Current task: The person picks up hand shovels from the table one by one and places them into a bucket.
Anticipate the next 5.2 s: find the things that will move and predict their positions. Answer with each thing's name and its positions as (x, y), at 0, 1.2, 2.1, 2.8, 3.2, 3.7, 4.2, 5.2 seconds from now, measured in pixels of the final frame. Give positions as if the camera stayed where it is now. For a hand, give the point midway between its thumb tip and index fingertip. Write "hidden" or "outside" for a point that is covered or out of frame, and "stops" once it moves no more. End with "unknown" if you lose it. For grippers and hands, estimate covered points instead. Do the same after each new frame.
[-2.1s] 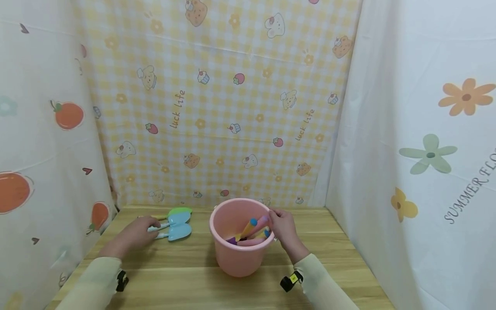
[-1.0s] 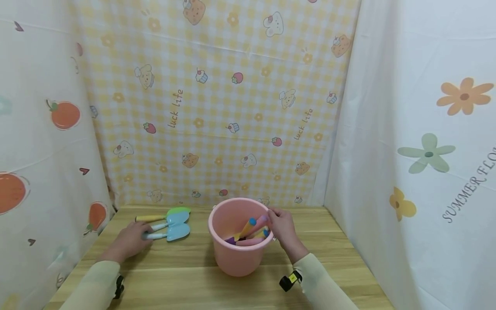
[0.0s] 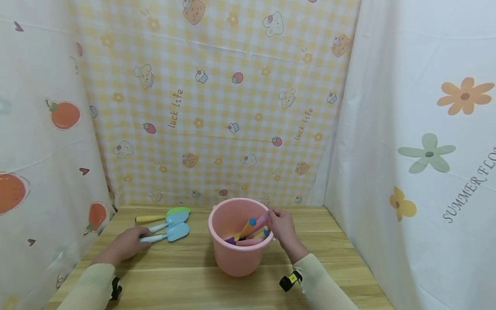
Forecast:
light blue square-blade shovel: (169, 234) (170, 230) (172, 218) (181, 207) (190, 205) (203, 206) (214, 210) (225, 215)
left hand: (147, 242) (153, 236) (154, 223) (160, 212) (167, 208) (181, 209) (196, 210) (216, 214)

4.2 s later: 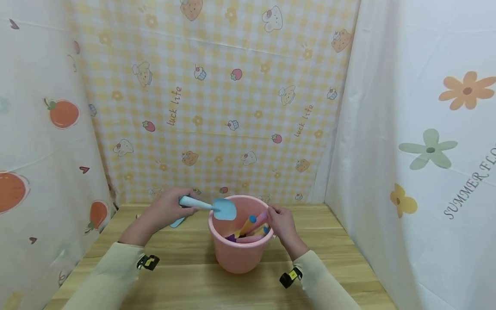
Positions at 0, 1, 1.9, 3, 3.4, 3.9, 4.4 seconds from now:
light blue square-blade shovel: (214, 208) (225, 212) (234, 218) (242, 220) (245, 217) (246, 217) (240, 221)
left hand: (195, 208) (216, 212) (229, 216) (241, 221) (245, 218) (247, 219) (241, 210)

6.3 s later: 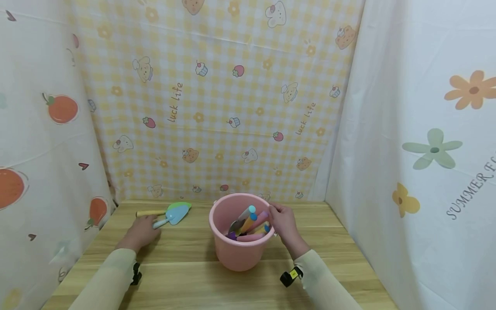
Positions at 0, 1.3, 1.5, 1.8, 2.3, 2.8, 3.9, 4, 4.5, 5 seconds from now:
light blue pointed shovel: (167, 220) (168, 220) (168, 219) (168, 219) (166, 219) (168, 215) (171, 210) (171, 209) stops
left hand: (152, 225) (155, 229) (155, 227) (154, 227) (153, 226) (154, 222) (158, 217) (158, 216) stops

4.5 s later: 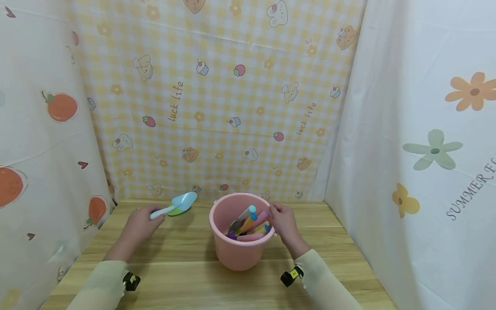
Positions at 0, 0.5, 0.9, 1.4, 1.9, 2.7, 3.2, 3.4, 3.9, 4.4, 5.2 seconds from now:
light blue pointed shovel: (174, 207) (175, 207) (177, 203) (182, 196) (191, 194) (210, 199) (214, 203) (215, 204) (220, 208) (225, 212) (231, 220)
left hand: (159, 214) (159, 212) (160, 207) (163, 200) (172, 197) (194, 203) (202, 205) (205, 206) (217, 209) (222, 214) (227, 223)

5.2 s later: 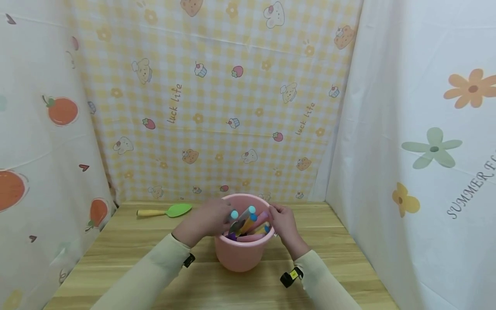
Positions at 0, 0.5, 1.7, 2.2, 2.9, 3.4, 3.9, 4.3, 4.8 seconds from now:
left hand: (226, 223) (228, 228) (235, 227) (239, 223) (208, 196) (173, 203) (160, 208) (149, 213) (146, 216)

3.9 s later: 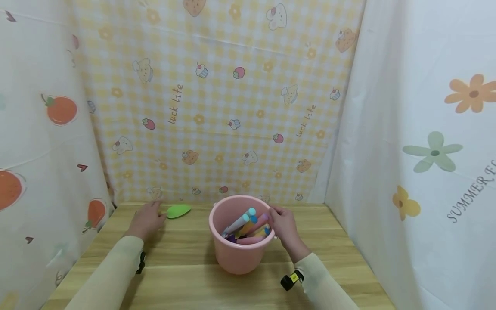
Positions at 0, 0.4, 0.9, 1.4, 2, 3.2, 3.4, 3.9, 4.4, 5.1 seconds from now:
green shovel with yellow handle: (167, 214) (166, 213) (165, 213) (164, 214) (165, 214) (163, 214) (162, 213) (163, 214) (169, 212) (174, 205)
left hand: (159, 209) (148, 214) (145, 217) (143, 221) (146, 220) (147, 216) (147, 215) (144, 214) (149, 211) (152, 203)

